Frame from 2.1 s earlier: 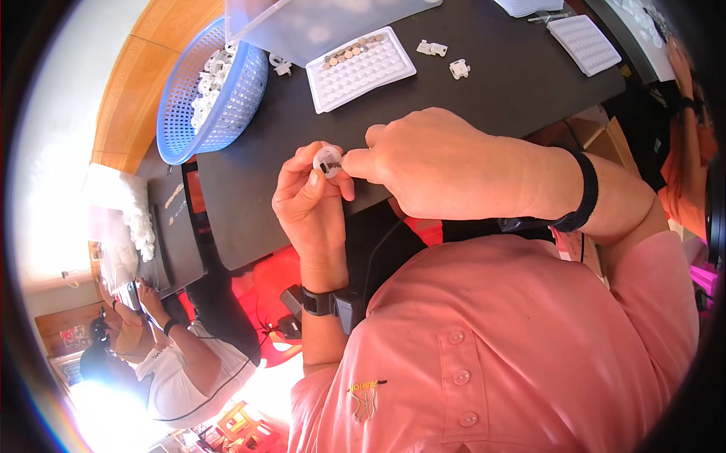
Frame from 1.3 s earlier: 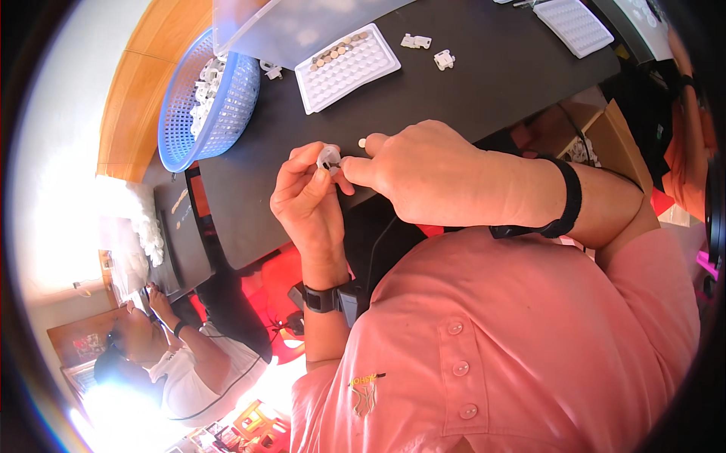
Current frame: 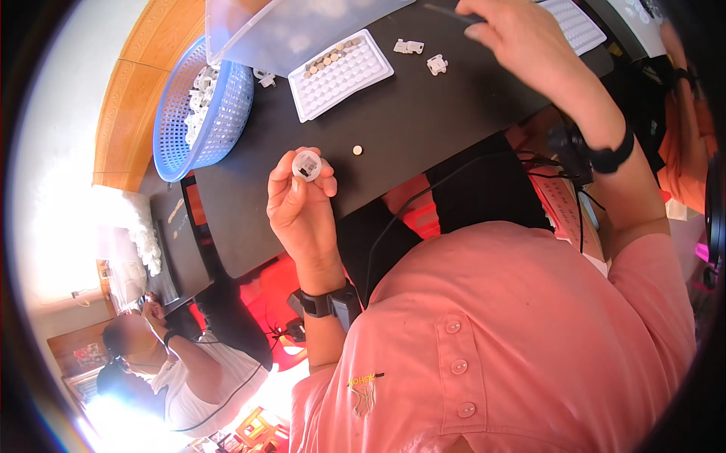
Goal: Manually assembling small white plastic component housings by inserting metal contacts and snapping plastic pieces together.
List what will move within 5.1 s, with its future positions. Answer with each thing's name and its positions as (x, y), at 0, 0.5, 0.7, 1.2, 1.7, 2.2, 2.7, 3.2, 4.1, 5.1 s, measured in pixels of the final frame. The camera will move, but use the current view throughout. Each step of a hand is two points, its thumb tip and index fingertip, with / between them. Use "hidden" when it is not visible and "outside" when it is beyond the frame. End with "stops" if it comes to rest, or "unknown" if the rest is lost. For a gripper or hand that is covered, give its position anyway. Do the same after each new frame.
round white plastic housing: (306, 165) (306, 167) (307, 165) (307, 165) (293, 159) (279, 154) (300, 161) stops
dark-handled screwdriver: (461, 16) (470, 17) (475, 15) (494, 18) stops
small metal button cell: (357, 149) (357, 149) (357, 149) hidden hidden hidden (292, 162) (297, 170) (294, 167) hidden
right hand: (477, 33)/(476, 19) (486, 29)/(479, 14) (489, 19)/(484, 5) (375, 148)/(371, 147) (372, 166)/(366, 164) (323, 232)/(328, 229) (319, 155)/(307, 158) (314, 164)/(310, 161) (316, 160)/(308, 160) (358, 40)/(348, 46)

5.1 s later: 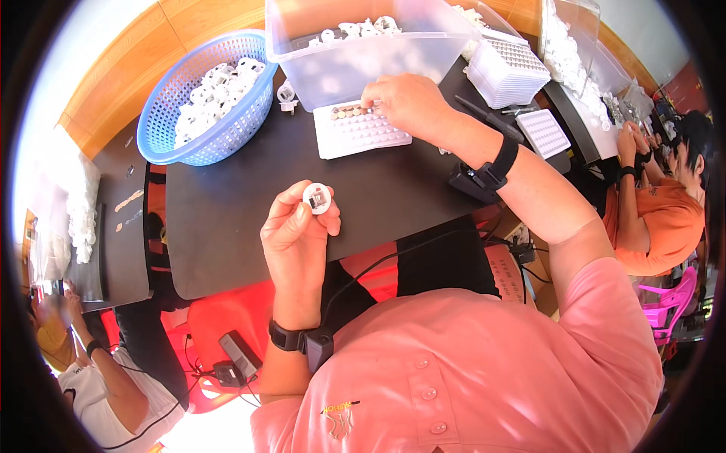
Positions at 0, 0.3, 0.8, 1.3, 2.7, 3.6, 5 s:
round white plastic housing: (316, 198) (317, 198) (311, 192) (301, 192) stops
small metal button cell: hidden hidden (354, 211) hidden (312, 193) (303, 190) hidden
left hand: (300, 204)/(306, 183) (301, 205)/(307, 184) (296, 200)/(303, 176) (283, 201)/(290, 178) (295, 199)/(302, 180) (285, 195)/(292, 183) (288, 196)/(297, 181)
right hand: (382, 105)/(371, 107) (379, 106)/(373, 107) (361, 206)/(365, 196) (333, 273)/(324, 274) (320, 194)/(323, 191) (306, 191)/(313, 191) (311, 187)/(314, 182)

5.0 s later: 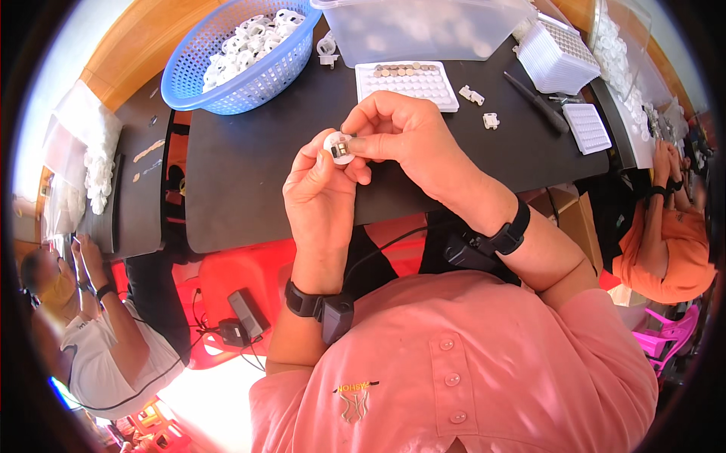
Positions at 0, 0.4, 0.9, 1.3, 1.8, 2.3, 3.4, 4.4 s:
round white plastic housing: (339, 147) (339, 149) (353, 155) (356, 157) (361, 154) (356, 156) (355, 161) (338, 145)
small white plastic cover: (476, 99) (476, 99) (476, 99) (476, 99) (476, 99) (476, 99) (473, 98) (354, 155)
left hand: (322, 150)/(332, 135) (325, 153)/(334, 130) (326, 158)/(343, 133) (357, 172)/(352, 136) (373, 166)/(359, 139) (362, 166)/(353, 138) (337, 157)/(349, 140) (316, 153)/(328, 126)
right hand: (348, 142)/(352, 138) (344, 143)/(347, 141) (363, 153)/(363, 143) (373, 160)/(375, 154) (376, 157)/(378, 153) (374, 160)/(371, 153) (479, 99)/(476, 93) (369, 153)/(367, 147)

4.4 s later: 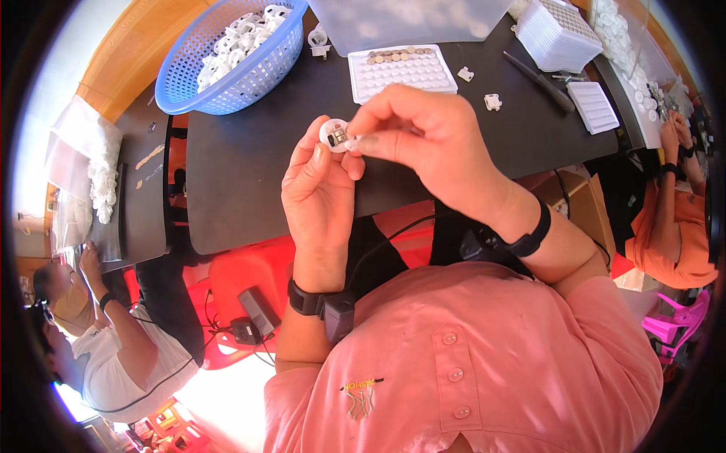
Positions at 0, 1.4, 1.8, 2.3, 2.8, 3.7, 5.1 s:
round white plastic housing: (335, 135) (345, 144) (348, 146) (347, 139) (347, 138) hidden hidden
left hand: (312, 144)/(323, 116) (325, 156)/(333, 124) (329, 150)/(340, 129) (329, 141)/(340, 119) (326, 141)/(337, 122) (337, 142)/(348, 115) (227, 32)/(213, 47)
right hand: (364, 141)/(362, 135) (346, 141)/(351, 126) (349, 146)/(348, 131) (350, 141)/(344, 135) (348, 144)/(357, 139) outside (246, 30)/(261, 24)

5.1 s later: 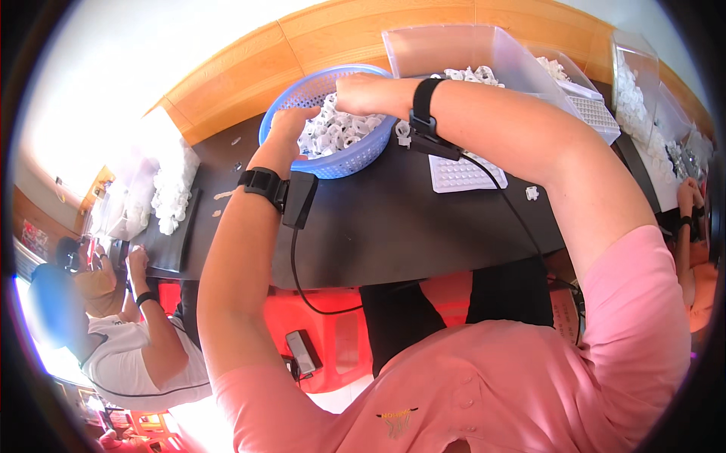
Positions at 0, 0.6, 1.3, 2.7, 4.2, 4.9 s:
handful of white plastic housings: hidden hidden (336, 131) (319, 106) (368, 132) (370, 163)
left hand: (323, 106)/(304, 114) (336, 136)/(334, 133) (344, 142)/(346, 125) (324, 85)/(319, 86) (388, 118)/(375, 96) (393, 172)/(361, 148)
right hand: (339, 109)/(350, 105) (332, 133)/(345, 126) (319, 118)/(326, 122) (310, 88)/(303, 93) (358, 105)/(350, 119) (378, 153)/(376, 148)

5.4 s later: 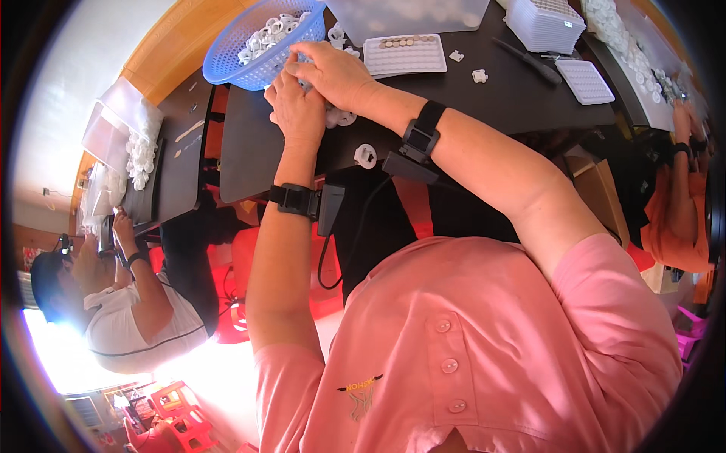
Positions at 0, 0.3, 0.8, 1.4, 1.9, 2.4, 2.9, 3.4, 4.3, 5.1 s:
handful of white plastic housings: (313, 91) (320, 104) (323, 104) (325, 90) (331, 92) (316, 90) (316, 97) stops
handful of white plastic housings: hidden hidden hidden hidden hidden hidden hidden (275, 45) (264, 45) (246, 22)
left hand: (319, 77)/(294, 56) (317, 84)/(295, 61) (391, 158)/(340, 107) (322, 113)/(268, 93) (328, 90)/(283, 81) (326, 118)/(276, 78) (267, 18)/(260, 25) (267, 16)/(262, 32) (248, 20)/(254, 35) outside
right hand: (293, 69)/(298, 55) (295, 75)/(298, 56) (303, 67)/(309, 51) (405, 78)/(403, 79) (403, 96)/(399, 82) (300, 28)/(301, 29) (266, 28)/(266, 30) (257, 33)/(275, 33) (246, 25)/(251, 40) (234, 4)/(247, 4)

